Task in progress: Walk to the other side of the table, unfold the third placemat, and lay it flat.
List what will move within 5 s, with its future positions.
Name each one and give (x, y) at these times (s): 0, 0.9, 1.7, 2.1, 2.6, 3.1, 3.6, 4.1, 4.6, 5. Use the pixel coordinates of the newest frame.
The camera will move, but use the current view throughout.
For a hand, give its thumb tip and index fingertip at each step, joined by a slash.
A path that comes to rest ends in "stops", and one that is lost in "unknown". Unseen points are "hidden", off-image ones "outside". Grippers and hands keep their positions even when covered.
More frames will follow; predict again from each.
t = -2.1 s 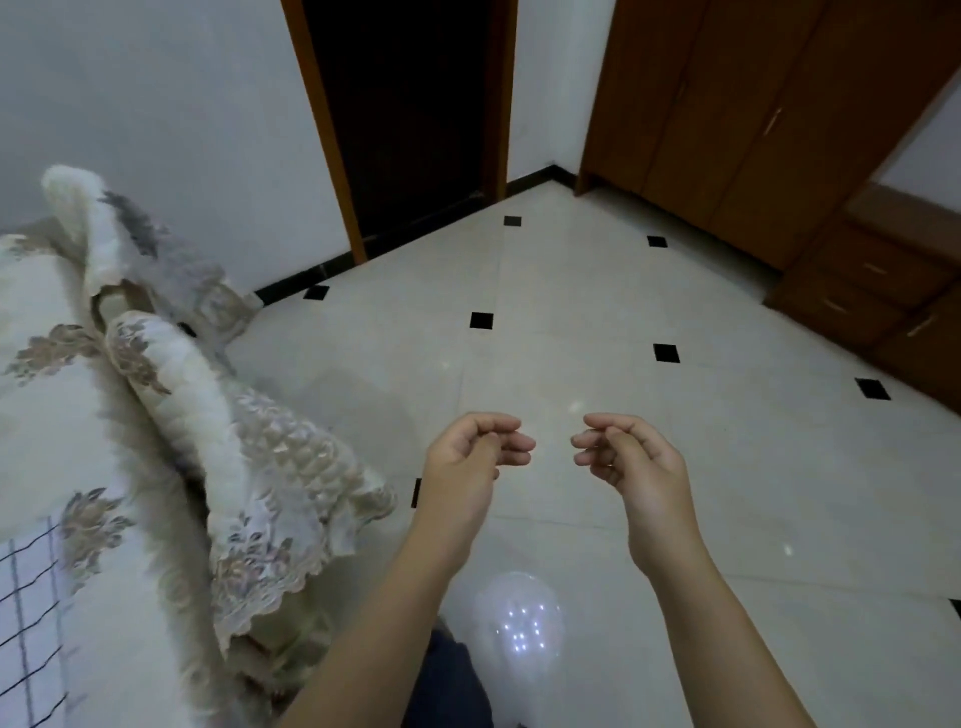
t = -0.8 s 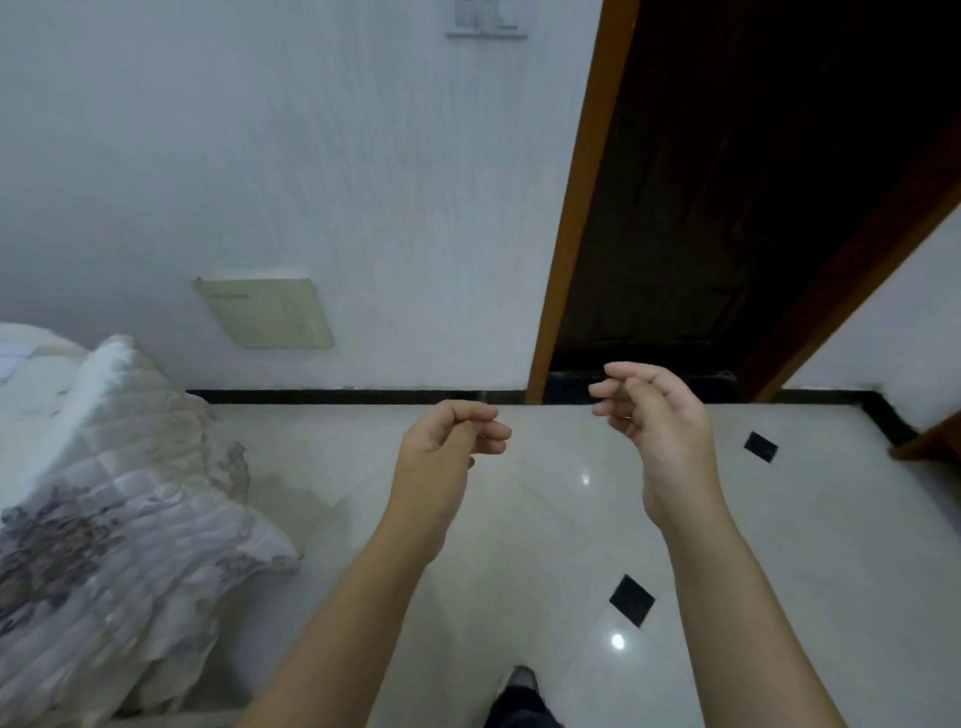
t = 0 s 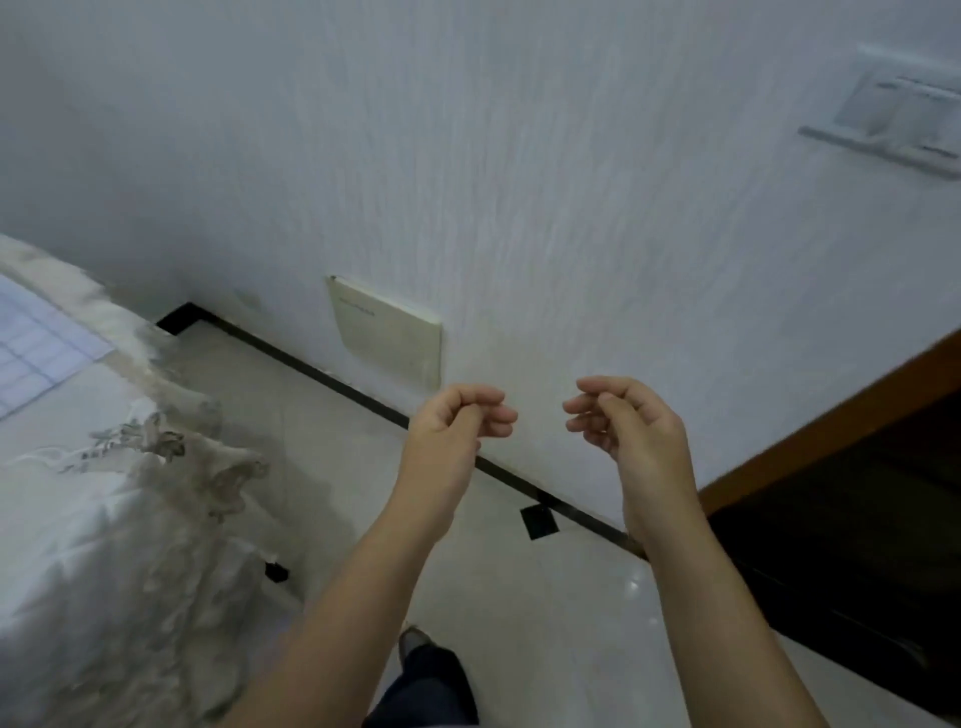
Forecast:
white grid-pattern placemat: (38, 345) (38, 345) (38, 345) (38, 345) (38, 345) outside outside outside outside outside
left hand: (473, 401)/(504, 393) (231, 174)/(242, 155) outside outside outside outside outside outside outside (75, 379)/(78, 367)
right hand: (601, 394)/(572, 382) (267, 141)/(249, 132) outside outside outside outside outside (8, 306)/(26, 319) (70, 329)/(93, 341) (16, 336)/(37, 349)

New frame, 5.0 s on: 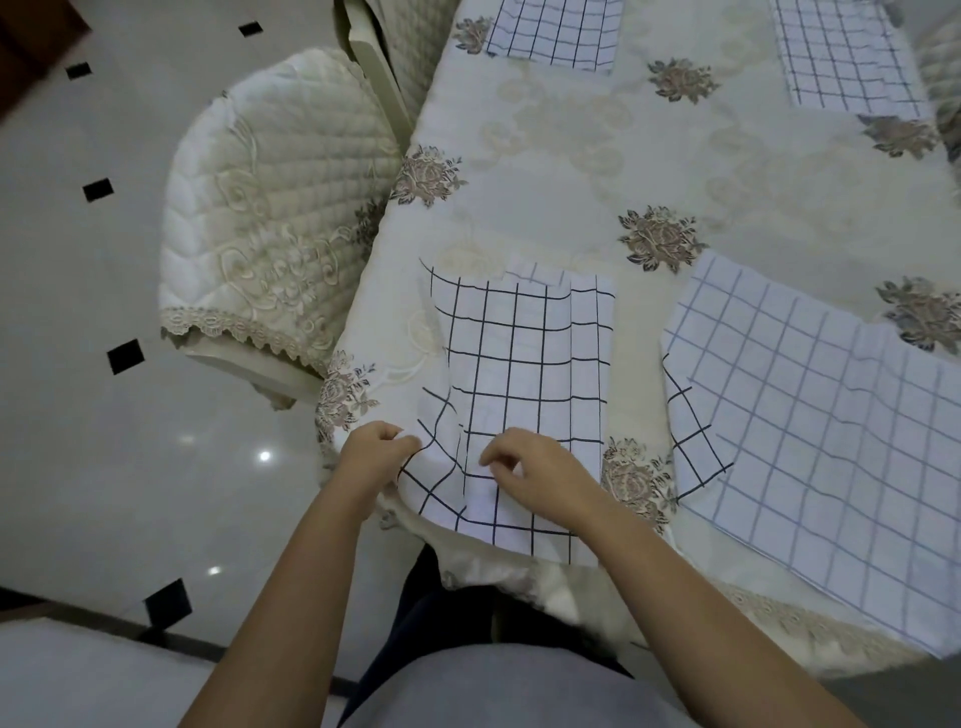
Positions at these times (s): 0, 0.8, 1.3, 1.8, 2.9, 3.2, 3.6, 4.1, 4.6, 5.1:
white grid-pattern placemat: (515, 402) (550, 403) (547, 402) (525, 383) (496, 324) stops
left hand: (418, 441)/(406, 447) (465, 417)/(461, 411) (470, 404)/(453, 385) (434, 397)/(428, 398) (452, 355)/(459, 344) (505, 377)/(509, 359) (489, 308)/(488, 288) (481, 269)/(480, 252) (502, 251)/(491, 223) (466, 247)/(449, 218)
right hand: (496, 457)/(478, 457) (632, 436)/(633, 435) (630, 440)/(634, 446) (612, 396)/(606, 402) (564, 359)/(571, 334) (517, 348)/(523, 316) (553, 331)/(580, 301) (557, 276)/(562, 254) (523, 254)/(530, 235) (589, 248)/(596, 244)

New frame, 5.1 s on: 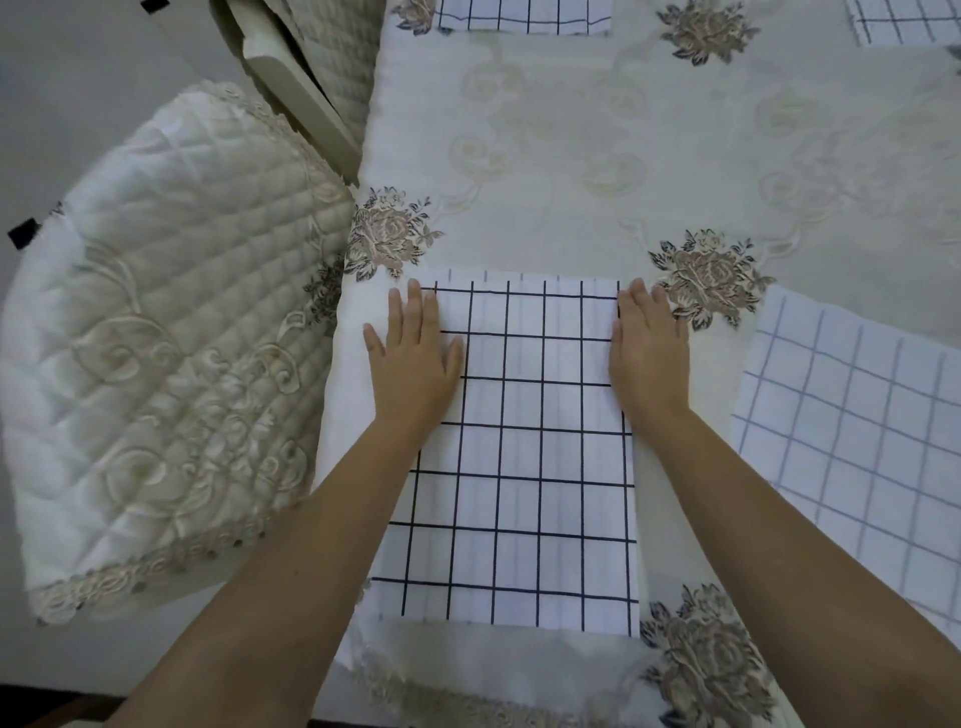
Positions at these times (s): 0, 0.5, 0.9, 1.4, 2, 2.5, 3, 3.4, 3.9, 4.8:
left hand: (455, 334)/(427, 290) (491, 397)/(481, 351) (410, 424)/(399, 373) (495, 501)/(493, 454) (416, 522)/(413, 477) (480, 537)/(471, 473) (410, 489)/(395, 431) (491, 497)/(490, 435) (473, 413)/(461, 377) (401, 396)/(399, 351)
right hand: (621, 318)/(624, 295) (534, 392)/(552, 345) (645, 407)/(651, 371) (532, 495)/(540, 448) (626, 501)/(630, 466) (537, 540)/(558, 474) (632, 515)/(642, 472) (536, 498)/(547, 440) (574, 417)/(592, 365) (637, 387)/(639, 345)

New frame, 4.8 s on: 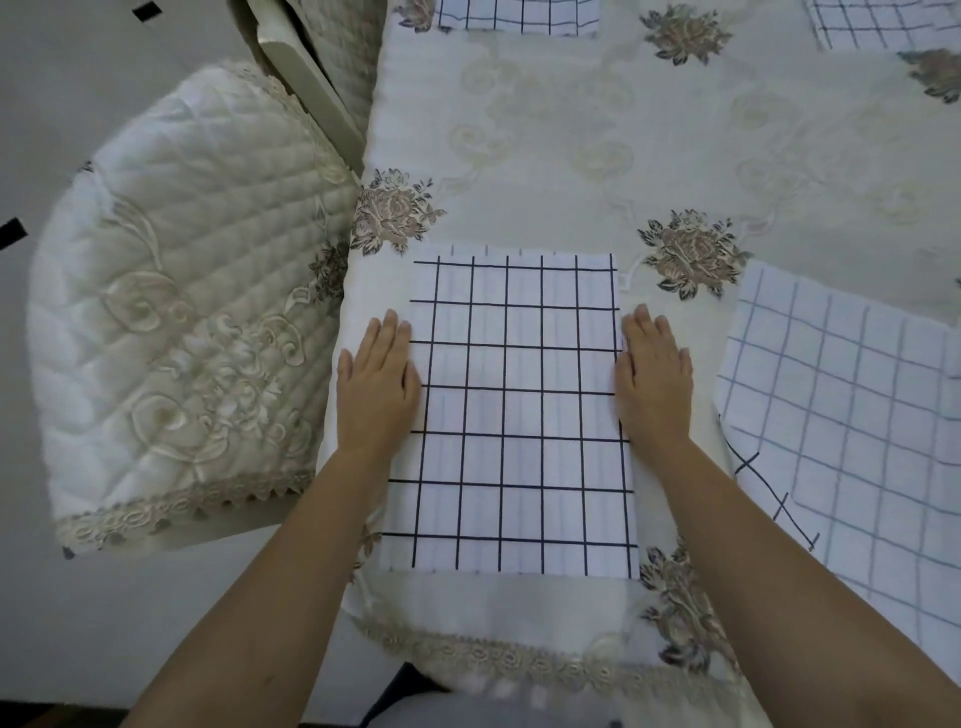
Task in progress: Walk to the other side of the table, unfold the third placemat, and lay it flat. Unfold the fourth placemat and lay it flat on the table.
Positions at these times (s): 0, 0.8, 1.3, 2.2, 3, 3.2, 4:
white grid-pattern placemat: (856, 450) (856, 450) (892, 465) (726, 450) (841, 444) (870, 432) (841, 475)
left hand: (407, 359)/(403, 321) (519, 497)/(499, 437) (829, 534)/(750, 485) (685, 514)/(692, 557) outside/(928, 663) outside/(949, 669) (808, 540)/(797, 478)
right hand: (629, 350)/(630, 312) (686, 485)/(674, 459) (902, 558)/(886, 526) (814, 580)/(785, 537) (875, 521)/(899, 536) (960, 523)/outside outside

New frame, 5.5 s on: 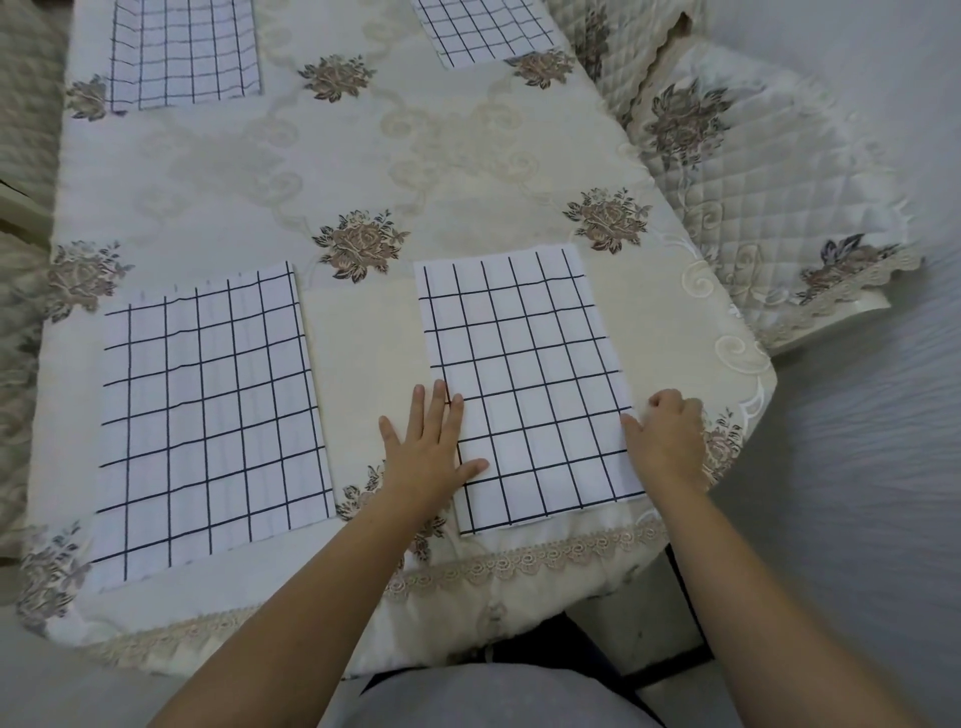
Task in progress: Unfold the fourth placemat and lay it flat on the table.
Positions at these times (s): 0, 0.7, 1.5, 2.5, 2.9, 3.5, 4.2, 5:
left hand: (485, 456)/(454, 390) (501, 493)/(449, 390) (492, 487)/(447, 390) (467, 434)/(445, 349) (480, 396)/(439, 317) (461, 350)/(419, 267) (464, 357)/(417, 268) (469, 356)/(418, 267)
right hand: (628, 415)/(650, 408) (514, 452)/(513, 413) (477, 456)/(475, 428) (570, 403)/(585, 390) (470, 349)/(465, 310) (438, 305)/(438, 291) (538, 267)/(551, 236) (513, 280)/(520, 259)

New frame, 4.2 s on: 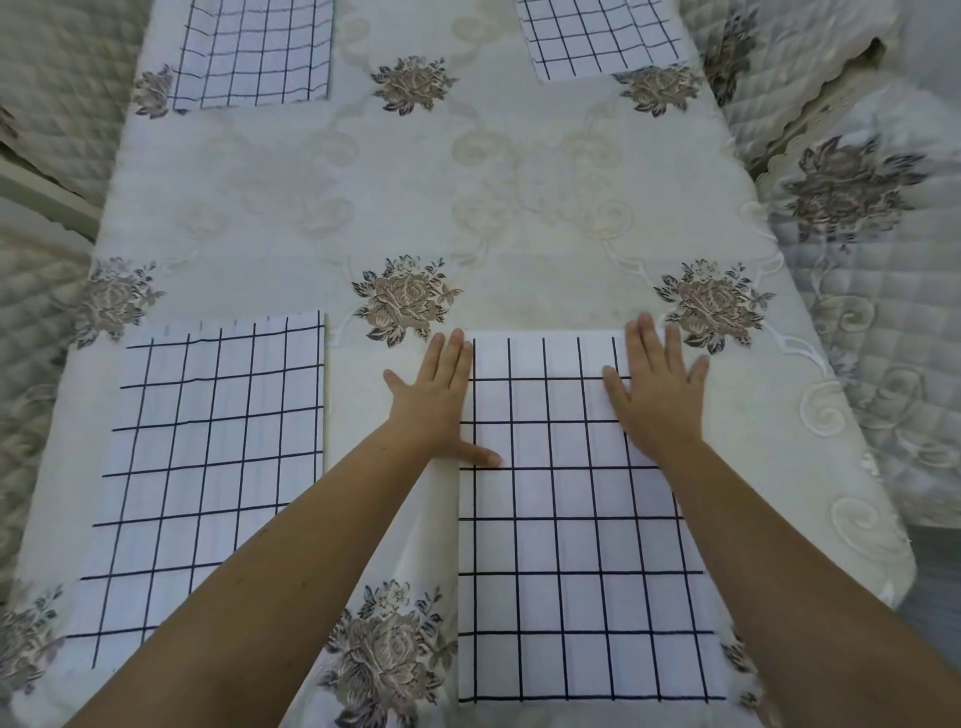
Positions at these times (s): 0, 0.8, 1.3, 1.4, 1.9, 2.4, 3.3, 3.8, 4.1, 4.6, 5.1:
left hand: (501, 461)/(463, 339) (506, 461)/(465, 339) (493, 454)/(480, 395) (489, 468)/(477, 410) (492, 485)/(475, 413) (504, 544)/(495, 499) (507, 602)/(502, 549) (475, 620)/(473, 551) (456, 590)/(459, 550) (470, 564)/(459, 581) (483, 554)/(460, 537)
right hand: (610, 368)/(633, 320) (576, 376)/(589, 341) (537, 418)/(551, 374) (493, 450)/(504, 406) (603, 463)/(620, 420) (514, 547)/(526, 491) (524, 596)/(538, 542) (638, 622)/(668, 560) (673, 590)/(703, 564) (659, 563)/(694, 588) (678, 556)/(690, 548)

